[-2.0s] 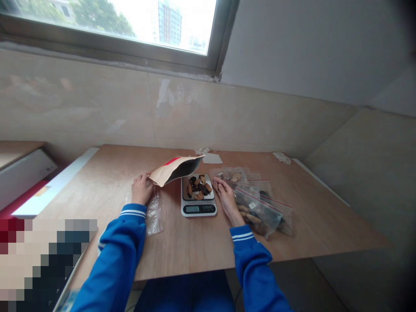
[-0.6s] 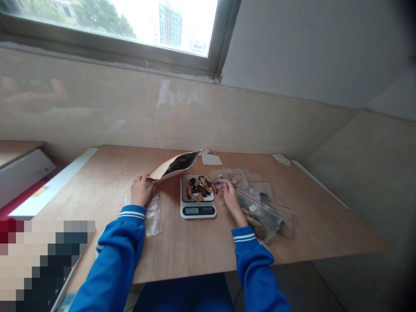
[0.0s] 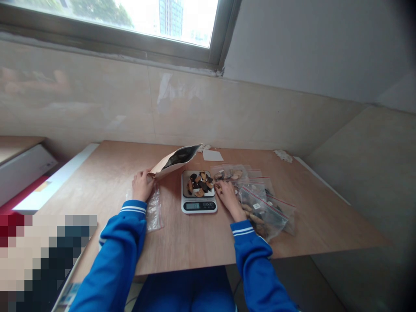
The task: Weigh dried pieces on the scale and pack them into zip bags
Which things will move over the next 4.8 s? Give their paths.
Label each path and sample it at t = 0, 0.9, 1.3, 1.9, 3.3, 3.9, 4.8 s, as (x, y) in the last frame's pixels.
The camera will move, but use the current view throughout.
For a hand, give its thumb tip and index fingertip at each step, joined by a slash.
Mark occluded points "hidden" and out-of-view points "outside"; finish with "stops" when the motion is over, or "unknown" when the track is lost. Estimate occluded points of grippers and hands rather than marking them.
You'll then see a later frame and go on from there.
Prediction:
brown paper pouch: (173, 161) (175, 160) (173, 159) (162, 151) stops
clear zip bag: (153, 210) (153, 210) (153, 210) (153, 210) (153, 210) (153, 210) (143, 213)
single dark dried piece: hidden hidden hidden hidden hidden (212, 180) (224, 196)
left hand: (153, 179)/(152, 171) (153, 179)/(152, 170) (153, 177)/(151, 171) (155, 176)/(151, 177) (151, 176)/(148, 169) (123, 203)/(125, 198) (159, 218)/(153, 227)

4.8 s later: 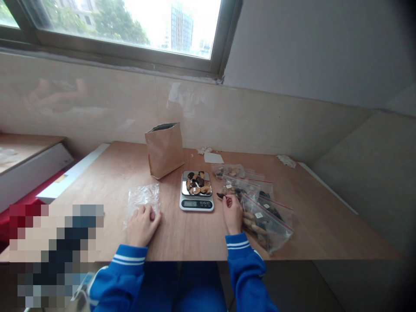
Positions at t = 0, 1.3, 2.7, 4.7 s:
clear zip bag: (143, 203) (167, 189) (163, 179) (154, 185)
batch of brown and black dried pieces: (197, 183) (197, 183) (188, 181) (189, 180)
left hand: (158, 212)/(152, 219) (155, 190)/(153, 205) (170, 191)/(169, 201) (155, 191)/(159, 200)
right hand: (225, 197)/(224, 199) (194, 198)/(193, 195) (183, 171)/(183, 176) unknown

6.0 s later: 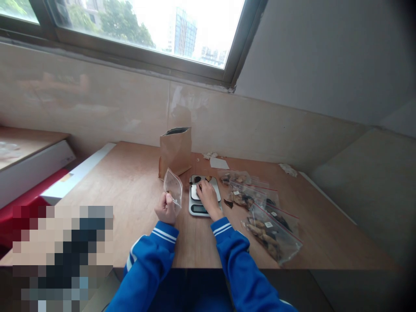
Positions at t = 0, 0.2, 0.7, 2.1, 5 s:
batch of brown and black dried pieces: (201, 185) (203, 183) (173, 183) (171, 193) (173, 191)
right hand: (199, 185)/(198, 187) (200, 178)/(199, 184) (177, 167)/(172, 173) (184, 215)/(179, 212) (198, 166)/(194, 163)

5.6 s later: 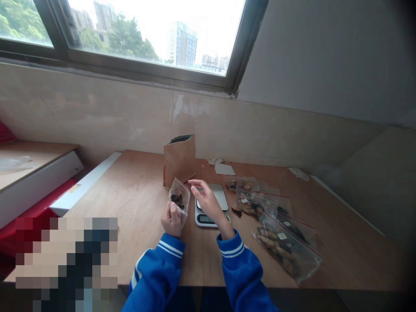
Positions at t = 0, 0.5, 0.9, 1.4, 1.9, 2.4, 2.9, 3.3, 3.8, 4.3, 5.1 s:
clear zip bag: (191, 210) (201, 222) (209, 226) (207, 229) (208, 229) (210, 229) (210, 230) (210, 230) (210, 231) stops
batch of brown and black dried pieces: (192, 215) (204, 229) (208, 229) (206, 232) (206, 231) (208, 232) (208, 233) (208, 233) (208, 234) stops
right hand: (191, 189)/(188, 183) (215, 215)/(203, 212) (232, 215)/(220, 218) (231, 218)/(226, 216) (235, 219)/(228, 218) (238, 219)/(232, 218) (231, 219)/(229, 217) (231, 219)/(230, 218) (227, 221)/(224, 219) (223, 223)/(221, 222) (218, 225)/(216, 224)

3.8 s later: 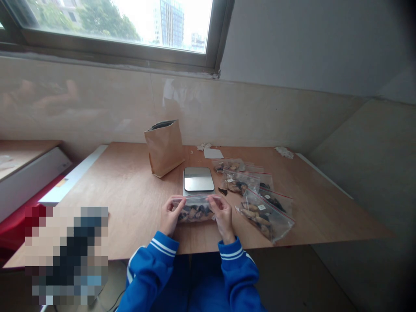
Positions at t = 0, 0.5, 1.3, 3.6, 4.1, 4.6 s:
brown paper pouch: (165, 148) (165, 148) (165, 148) (166, 149) (173, 165) (175, 171)
clear zip bag: (196, 209) (195, 210) (195, 211) (249, 187) stops
batch of brown and black dried pieces: (196, 212) (195, 214) (195, 215) (250, 195) stops
single dark dried piece: (223, 191) (223, 191) (223, 191) (223, 191) (212, 175) hidden
left hand: (185, 200)/(185, 200) (187, 201)/(186, 200) (191, 203)/(190, 201) (165, 175)/(157, 168) (159, 176)/(160, 170) (160, 177)/(161, 171)
right hand: (210, 198)/(209, 197) (206, 200)/(205, 200) (202, 202)/(201, 202) (226, 194)/(219, 188) (213, 177)/(210, 174) (185, 180)/(176, 174)

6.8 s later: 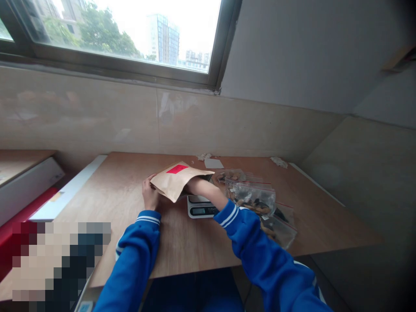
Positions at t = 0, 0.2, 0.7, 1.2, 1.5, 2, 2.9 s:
brown paper pouch: (176, 180) (173, 177) (174, 165) (175, 169) (176, 170) (178, 171) (180, 175)
handful of brown dried pieces: hidden (186, 177) (205, 186) (201, 191) stops
right hand: (178, 179)/(170, 177) (184, 176)/(176, 180) (203, 185)/(198, 186) (198, 180)/(194, 179) (201, 178)/(197, 179) (200, 187)/(195, 187) (195, 180)/(197, 177)

